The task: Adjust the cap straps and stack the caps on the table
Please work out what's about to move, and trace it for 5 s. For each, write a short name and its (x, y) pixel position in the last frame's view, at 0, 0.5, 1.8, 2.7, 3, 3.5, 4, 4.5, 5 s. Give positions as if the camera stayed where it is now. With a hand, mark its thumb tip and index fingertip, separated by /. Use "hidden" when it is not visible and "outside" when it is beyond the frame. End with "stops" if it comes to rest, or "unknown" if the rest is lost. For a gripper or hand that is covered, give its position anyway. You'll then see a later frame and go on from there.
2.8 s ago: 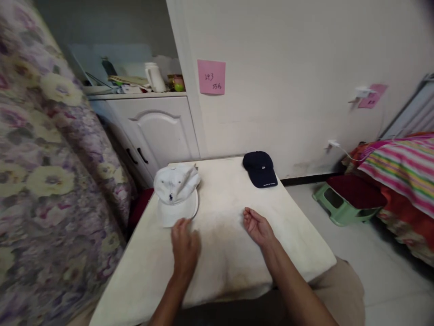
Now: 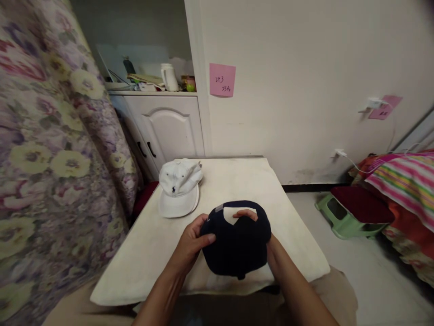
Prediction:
navy baseball cap: (237, 241) (241, 277) (234, 289) (231, 290) (228, 291) (222, 291) (220, 293) (222, 292) (219, 294)
left hand: (217, 237)/(216, 224) (226, 266)/(223, 254) (230, 263)/(230, 269) (225, 265)/(226, 268) (225, 270)/(225, 272) (225, 264)/(221, 269) (228, 261)/(226, 269) (227, 264)/(225, 270) (218, 267)/(218, 267)
right hand: (244, 219)/(243, 213) (262, 233)/(254, 233) (237, 272)/(241, 269) (239, 262)/(236, 264) (237, 253)/(233, 257) (231, 252)/(230, 244) (229, 255)/(227, 262) (245, 239)/(241, 252) (231, 260)/(226, 255)

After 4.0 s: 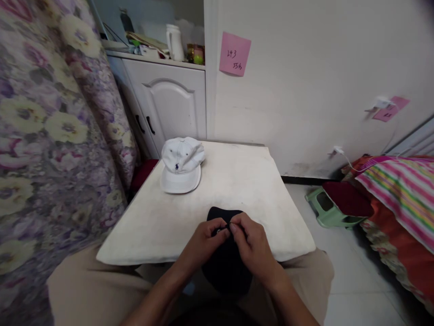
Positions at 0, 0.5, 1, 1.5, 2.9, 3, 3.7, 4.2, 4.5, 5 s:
navy baseball cap: (227, 254) (230, 254) (227, 254) (226, 256) (233, 241) (231, 238) (227, 222) (225, 215) stops
left hand: (232, 231)/(229, 239) (231, 233)/(228, 239) (223, 235)/(222, 236) (227, 235)/(224, 244) (217, 210)/(215, 211) (215, 205)/(212, 207) (200, 195)/(206, 181) (209, 192)/(208, 179) (201, 194)/(205, 191) (202, 192)/(210, 190)
right hand: (233, 226)/(231, 231) (251, 212)/(245, 224) (236, 230)/(231, 226) (230, 233)/(230, 236) (272, 236)/(257, 220) (273, 240)/(257, 226) (256, 201)/(253, 197) (252, 205)/(249, 200) (247, 204)/(244, 199) (251, 202)/(244, 201)

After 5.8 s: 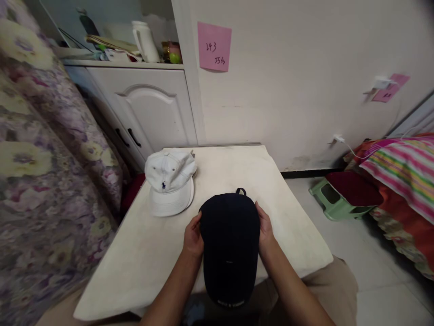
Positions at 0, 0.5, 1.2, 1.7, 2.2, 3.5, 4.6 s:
navy baseball cap: (230, 244) (229, 246) (229, 245) (229, 245) (232, 250) (209, 203) (166, 178)
left hand: (204, 214)/(209, 212) (202, 215)/(205, 213) (203, 214)/(203, 211) (203, 213)/(208, 210) (206, 242)/(212, 234) (178, 233)/(181, 200) (152, 210)/(150, 200)

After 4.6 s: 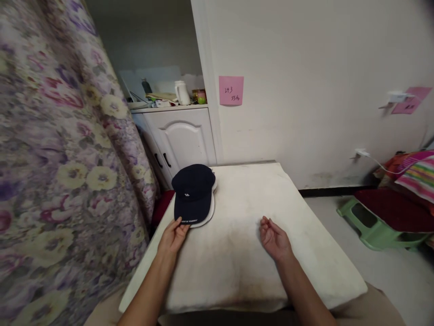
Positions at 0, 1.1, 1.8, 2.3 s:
left hand: (182, 220)/(181, 210) (204, 223)/(184, 211) (206, 219)/(182, 206) (205, 220)/(183, 208)

